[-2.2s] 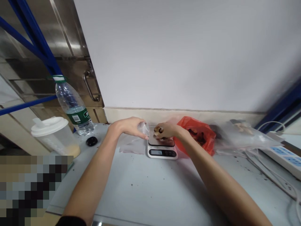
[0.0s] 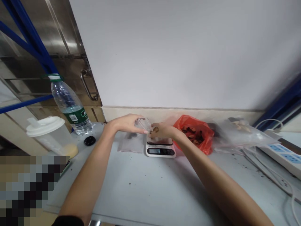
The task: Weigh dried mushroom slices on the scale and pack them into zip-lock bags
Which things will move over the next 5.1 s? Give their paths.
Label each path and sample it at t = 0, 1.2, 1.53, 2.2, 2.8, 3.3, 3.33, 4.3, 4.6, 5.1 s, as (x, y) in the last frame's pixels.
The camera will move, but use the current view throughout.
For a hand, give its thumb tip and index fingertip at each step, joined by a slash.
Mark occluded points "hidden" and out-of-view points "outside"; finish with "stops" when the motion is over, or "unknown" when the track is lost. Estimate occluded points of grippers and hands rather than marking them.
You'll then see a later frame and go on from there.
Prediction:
clear zip-lock bag: (141, 128) (143, 132) (143, 133) (144, 132) (142, 131) (141, 129) (141, 129) (144, 130) (146, 130) (152, 133)
portion of dried mushroom slices: (156, 132) (159, 130) (162, 130) (157, 120) (140, 136) (137, 133) (137, 133) (142, 137) (144, 137) (154, 138)
left hand: (148, 133)/(148, 122) (149, 139)/(152, 125) (149, 139)/(150, 126) (154, 137)/(151, 123) (152, 133)/(150, 121) (148, 133)/(147, 119) (148, 133)/(147, 120) (151, 131)/(155, 119) stops
right hand: (149, 136)/(149, 130) (161, 132)/(155, 131) (165, 131)/(158, 132) (155, 127)/(153, 118) (159, 120)/(154, 117) (168, 138)/(158, 134) (168, 138)/(158, 134) (160, 122)/(154, 122) (165, 125)/(157, 126) (160, 123)/(166, 122)

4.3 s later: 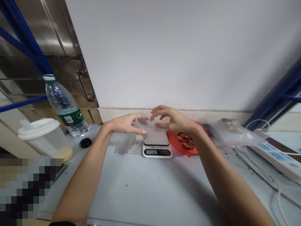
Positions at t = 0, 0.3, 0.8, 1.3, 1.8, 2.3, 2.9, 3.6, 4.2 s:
clear zip-lock bag: (141, 132) (143, 132) (149, 134) (154, 133) (154, 133) (156, 133) (159, 129) (228, 109) (213, 126)
portion of dried mushroom slices: (138, 138) (141, 138) (150, 139) (156, 140) (153, 141) (154, 141) (157, 137) hidden hidden
left hand: (147, 133)/(151, 120) (147, 132)/(155, 119) (146, 131)/(153, 119) (146, 119)/(146, 121) (151, 118)/(148, 123) (150, 119)/(147, 125) (149, 114)/(146, 119) (178, 121)/(181, 123) (172, 130)/(172, 135)
right hand: (156, 124)/(150, 123) (161, 127)/(154, 128) (157, 125)/(162, 124) (157, 119)/(171, 120) (159, 124)/(160, 119) (156, 121)/(156, 124) (172, 117)/(175, 121) (230, 113)/(213, 99) (192, 131)/(191, 132)

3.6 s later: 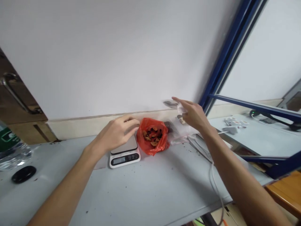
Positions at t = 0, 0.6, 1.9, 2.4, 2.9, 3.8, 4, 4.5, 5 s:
clear zip-lock bag: (176, 110) (169, 127) stops
portion of dried mushroom slices: hidden hidden hidden hidden (145, 138) (123, 136) (120, 143) (120, 142) (117, 144)
left hand: (137, 127)/(141, 127) (136, 136)/(138, 140) (131, 135)/(132, 139) (131, 136)/(132, 140) (131, 136)/(132, 140) (110, 143)/(114, 139) (111, 147)/(114, 142) (114, 143)/(110, 145) (104, 147)/(102, 149)
right hand: (179, 113)/(167, 103) (156, 133)/(155, 134) (150, 134)/(148, 130) (155, 143)/(149, 136) (149, 146)/(144, 139) (130, 135)/(126, 131) (125, 143)/(118, 140) (126, 143)/(121, 135) (133, 136)/(127, 132)

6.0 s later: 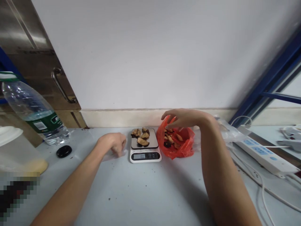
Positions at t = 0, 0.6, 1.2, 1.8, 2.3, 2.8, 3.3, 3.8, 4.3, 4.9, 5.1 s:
clear zip-lock bag: (117, 152) (120, 139) (123, 138) (129, 129) (124, 133) (125, 137) (124, 138) (121, 139) (120, 140) (118, 135) (119, 136)
portion of dried mushroom slices: (142, 137) (142, 137) (142, 137) (142, 137) (142, 137) (143, 137) (143, 132) (130, 129) (128, 129) hidden hidden
left hand: (118, 158)/(120, 151) (127, 134)/(129, 124) (125, 129)/(126, 120) (139, 140)/(136, 106) (132, 139)/(130, 123) (133, 148)/(134, 132) (136, 148)/(138, 134) (136, 143)/(138, 132) (134, 141)/(135, 127) (127, 132)/(129, 119) (127, 135)/(128, 120)
right hand: (170, 129)/(161, 121) (130, 135)/(135, 134) (143, 128)/(137, 132) (133, 123)/(136, 123) (139, 135)/(138, 125) (150, 142)/(142, 137) (149, 136)/(145, 131) (135, 135)/(128, 127) (137, 134)/(130, 126) (139, 131)/(135, 127) (139, 138)/(133, 136)

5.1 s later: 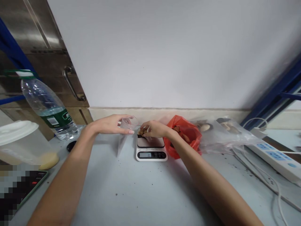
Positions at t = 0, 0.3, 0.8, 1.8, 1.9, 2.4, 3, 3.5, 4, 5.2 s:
clear zip-lock bag: (127, 134) (130, 135) (134, 133) (150, 132) (150, 132) (149, 132) (151, 132) (129, 123) (146, 127) (218, 126)
portion of dried mushroom slices: hidden hidden hidden (153, 141) (152, 140) (147, 139) (148, 141) (128, 132) (149, 132) hidden
left hand: (134, 133)/(134, 118) (138, 138)/(139, 122) (141, 136)/(142, 121) (139, 115)/(136, 117) (139, 114)/(136, 118) (144, 114)/(143, 117) (145, 119)/(140, 125) (120, 109)/(116, 115) (150, 107)/(145, 113) (170, 130)/(172, 127)
right hand: (145, 136)/(139, 134) (153, 129)/(149, 126) (150, 118)/(142, 115) (150, 114)/(162, 115) (151, 115)/(162, 115) (148, 116)/(149, 119) (149, 120)/(152, 123) (172, 115)/(176, 118) (159, 127)/(149, 113) (187, 131)/(180, 130)

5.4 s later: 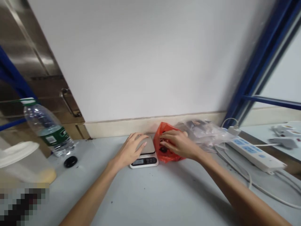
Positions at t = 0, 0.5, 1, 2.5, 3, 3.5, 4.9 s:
clear zip-lock bag: (202, 130) (202, 130) (202, 130) (196, 127) (171, 121) (144, 135) (140, 143)
portion of dried mushroom slices: hidden hidden hidden (194, 123) (172, 123) (136, 137) (137, 147)
left hand: (145, 142)/(149, 138) (136, 150)/(135, 158) (137, 150)/(136, 155) (174, 161)/(176, 160) (163, 133)/(156, 116) (131, 121)/(137, 123) (140, 140)/(143, 144)
right hand: (160, 142)/(157, 143) (169, 143)/(166, 144) (170, 141)/(168, 145) (191, 130)/(191, 124) (185, 116)/(176, 109) (160, 133)/(165, 135) (145, 137)/(148, 139)

